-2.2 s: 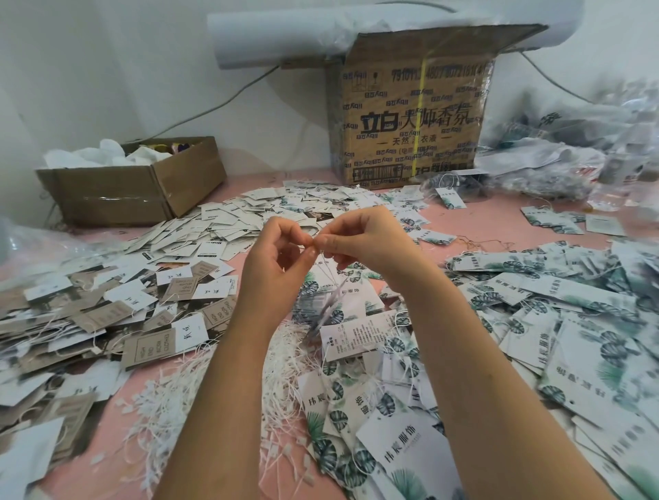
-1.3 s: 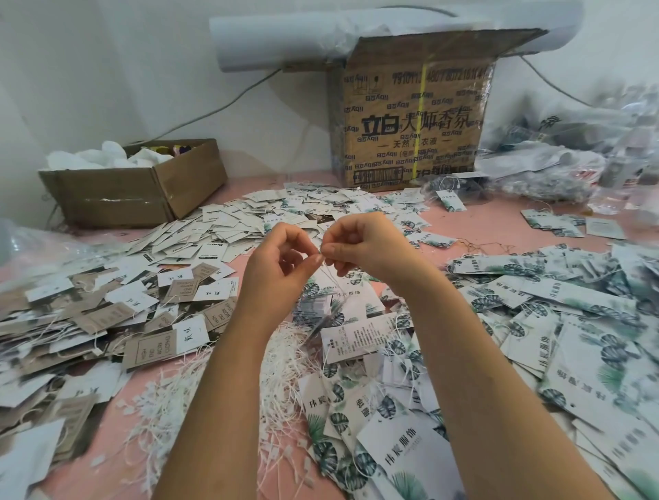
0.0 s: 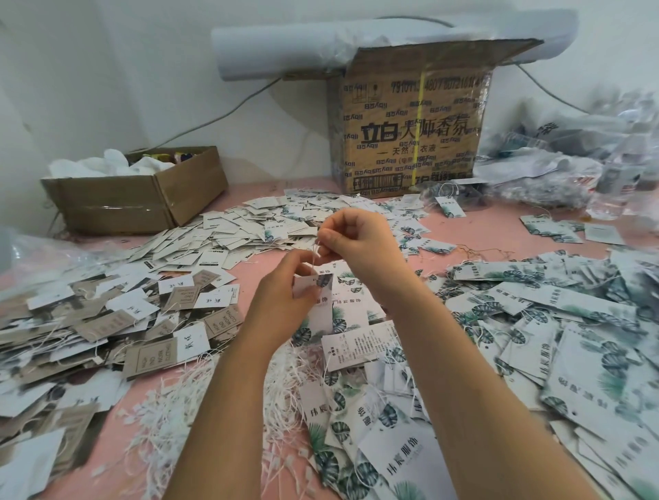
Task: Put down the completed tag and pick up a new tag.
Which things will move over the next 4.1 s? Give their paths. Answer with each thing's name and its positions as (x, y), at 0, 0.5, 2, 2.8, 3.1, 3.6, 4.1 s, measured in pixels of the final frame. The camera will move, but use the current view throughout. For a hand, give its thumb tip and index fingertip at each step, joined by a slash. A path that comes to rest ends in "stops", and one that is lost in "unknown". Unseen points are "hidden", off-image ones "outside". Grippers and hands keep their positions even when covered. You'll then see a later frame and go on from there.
leaf-print hang tag with string: (313, 307) (316, 289) (403, 287) (404, 288) (404, 288) hidden hidden
white tag string: hidden hidden hidden hidden (301, 296) (327, 274) (338, 259)
left hand: (322, 282)/(323, 257) (312, 259)/(293, 234) (314, 303)/(310, 275) (296, 305)/(297, 292) (304, 272)/(308, 288) (311, 282)/(307, 300) (306, 283)/(308, 296)
right hand: (320, 235)/(319, 237) (316, 265)/(311, 269) (428, 282)/(421, 285) (303, 350)/(299, 349) (303, 307)/(305, 317) (348, 247)/(344, 263) (376, 221)/(372, 226)

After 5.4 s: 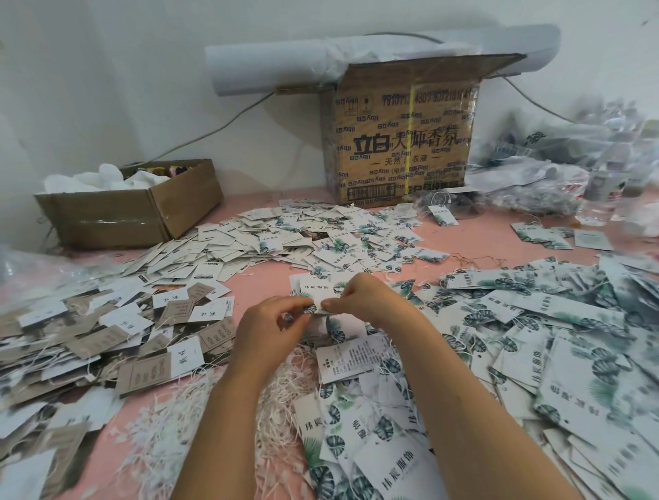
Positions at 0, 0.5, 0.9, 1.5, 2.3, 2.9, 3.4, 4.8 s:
leaf-print hang tag: (314, 293) (304, 284) (299, 295) (296, 293) (299, 293) (307, 284) (304, 295) (313, 305)
leaf-print hang tag: (346, 328) (346, 328) (346, 328) (344, 320) (354, 312) (328, 259) (313, 296) (318, 302)
left hand: (309, 315)/(314, 294) (299, 296)/(287, 271) (287, 299)/(291, 274) (284, 299)/(292, 280) (286, 300)/(297, 285) (303, 299)/(301, 288) (308, 290)/(269, 258) (313, 300)/(313, 277)
right hand: (320, 303)/(346, 311) (325, 287)/(342, 306) (337, 322)/(370, 317) (332, 331)/(369, 319) (374, 301)/(376, 304) (350, 269)/(355, 280) (333, 283)/(340, 300) (331, 280)/(331, 283)

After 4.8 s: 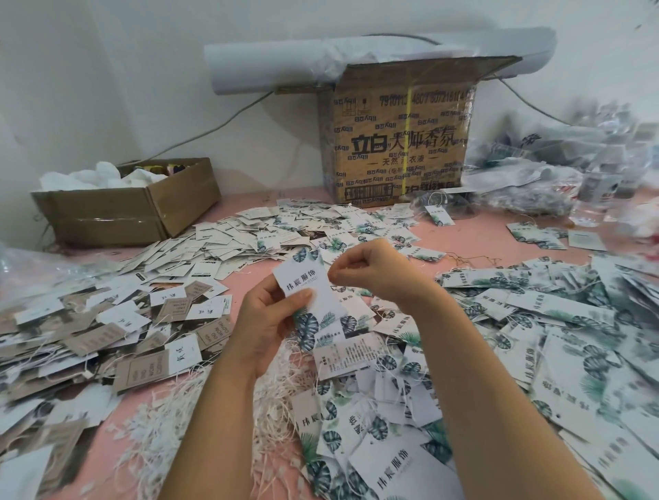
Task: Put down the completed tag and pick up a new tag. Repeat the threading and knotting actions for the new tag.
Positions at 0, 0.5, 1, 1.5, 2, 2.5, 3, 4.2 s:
leaf-print hang tag: (311, 301) (318, 296) (319, 296) (311, 301) (314, 297) (291, 291) (288, 299) (318, 314)
leaf-print hang tag: (316, 299) hidden hidden hidden hidden hidden (295, 306) hidden
white tag string: (328, 274) (318, 261) (320, 257) (308, 264) (317, 253) (319, 257) (312, 265) (316, 262)
left hand: (311, 297)/(311, 275) (326, 294)/(320, 266) (327, 290)/(324, 255) (304, 262)/(311, 265) (300, 257)/(307, 262) (258, 257)/(260, 258) (261, 253)/(261, 248) (312, 258)/(304, 245)
right hand: (329, 277)/(329, 280) (320, 259)/(320, 264) (323, 255)/(324, 263) (309, 264)/(313, 270) (324, 250)/(340, 261) (369, 258)/(363, 252) (364, 265)/(359, 254) (317, 257)/(317, 258)

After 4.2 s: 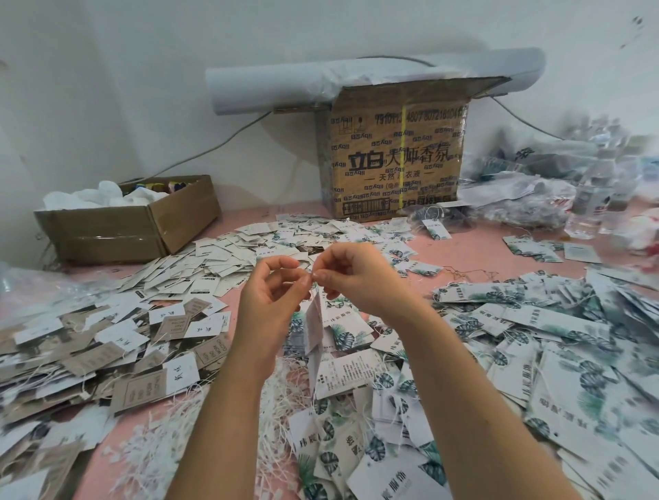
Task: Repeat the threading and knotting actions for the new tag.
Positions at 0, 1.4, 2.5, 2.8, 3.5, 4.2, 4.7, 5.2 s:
leaf-print hang tag: (314, 332) (309, 339) (300, 312) (329, 335) (355, 412) (356, 444) stops
white tag string: hidden hidden hidden hidden hidden hidden (303, 372) (300, 344)
left hand: (308, 276)/(300, 264) (318, 283)/(315, 275) (298, 282)/(275, 253) (289, 272)/(296, 281) (286, 385)/(281, 377) (303, 382)/(285, 374) (305, 370)/(287, 371) (299, 350)/(297, 354)
right hand: (314, 276)/(313, 277) (317, 261)/(316, 264) (309, 287)/(306, 292) (336, 317)/(332, 319) (340, 384)/(325, 374) (320, 363)/(324, 372) (316, 347)/(318, 355) (304, 342)/(295, 330)

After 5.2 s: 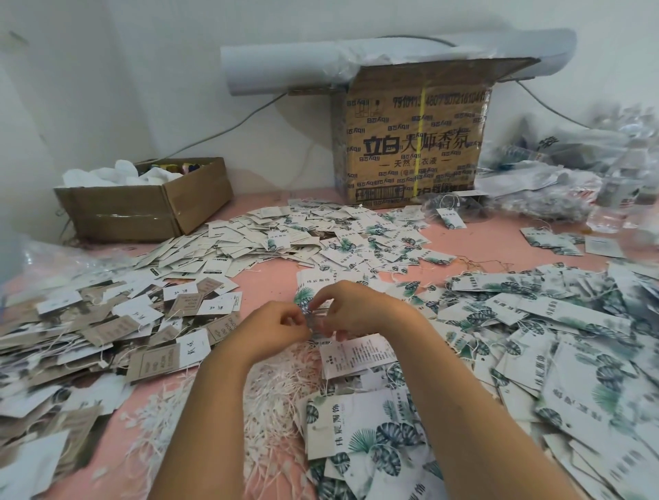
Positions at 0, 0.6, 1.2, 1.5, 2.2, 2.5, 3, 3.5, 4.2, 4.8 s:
leaf-print hang tag: (313, 286) (313, 286) (313, 286) (313, 286) (313, 286) (318, 288) (330, 278) (300, 274) (298, 286) (304, 281)
leaf-print hang tag: hidden hidden (357, 314) (357, 314) (357, 314) (357, 314) (357, 314) (357, 314) (354, 308) (320, 273)
white tag string: (310, 325) (314, 286) (343, 272) (310, 297) hidden hidden hidden hidden hidden hidden
left hand: (309, 331)/(307, 334) (316, 285)/(316, 292) (308, 297)/(308, 307) (314, 288)/(316, 300) (305, 293)/(305, 307) (313, 307)/(314, 291) (312, 309)/(314, 293) (296, 285)/(292, 304) (295, 294)/(298, 280) (311, 293)/(312, 282)
right hand: (314, 323)/(306, 311) (310, 278)/(316, 278) (379, 241)/(380, 236) (308, 300)/(308, 303) (327, 282)/(348, 276) (320, 297)/(346, 314) (334, 293)/(342, 305) (345, 278)/(349, 299) (359, 309)/(368, 301) (317, 279)/(339, 295)

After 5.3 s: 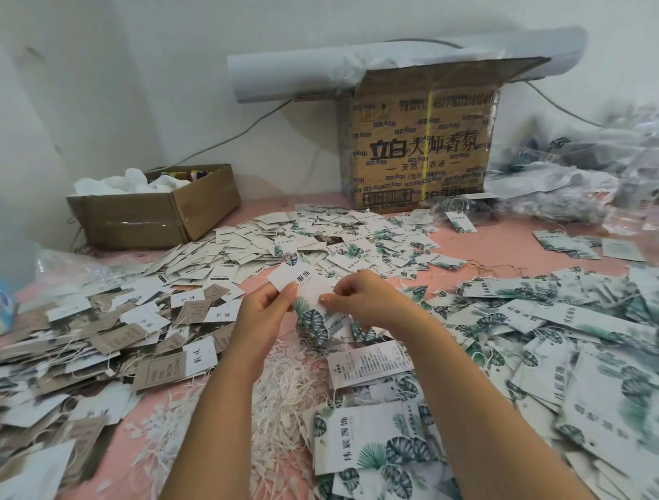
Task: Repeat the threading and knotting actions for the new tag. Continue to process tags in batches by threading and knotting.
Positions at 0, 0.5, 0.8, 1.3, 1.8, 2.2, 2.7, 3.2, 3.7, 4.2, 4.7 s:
leaf-print hang tag: (307, 297) (322, 307) (325, 303) (330, 306) (328, 309) (326, 311) (321, 312) (305, 319) (311, 331) (327, 335) (318, 331)
white tag string: hidden (321, 265) (328, 262) (325, 263) (316, 268) (308, 276) (306, 276) (325, 274) (317, 279) (306, 275) (306, 275)
left hand: (294, 281)/(301, 300) (314, 288)/(317, 275) (320, 285)/(319, 271) (328, 284)/(331, 276) (304, 274)/(318, 269) (310, 278)/(316, 278) (296, 269)/(311, 277) (280, 290)/(285, 290) (285, 260)/(298, 271) (303, 263)/(303, 268) (305, 268)/(315, 274)
right hand: (317, 296)/(338, 313) (325, 264)/(318, 261) (330, 261)/(327, 266) (326, 263)/(324, 265) (317, 267)/(318, 272) (309, 276)/(311, 278) (306, 276)/(312, 283) (368, 253)/(379, 275) (336, 262)/(337, 266) (305, 280)/(298, 267) (305, 278)/(303, 272)

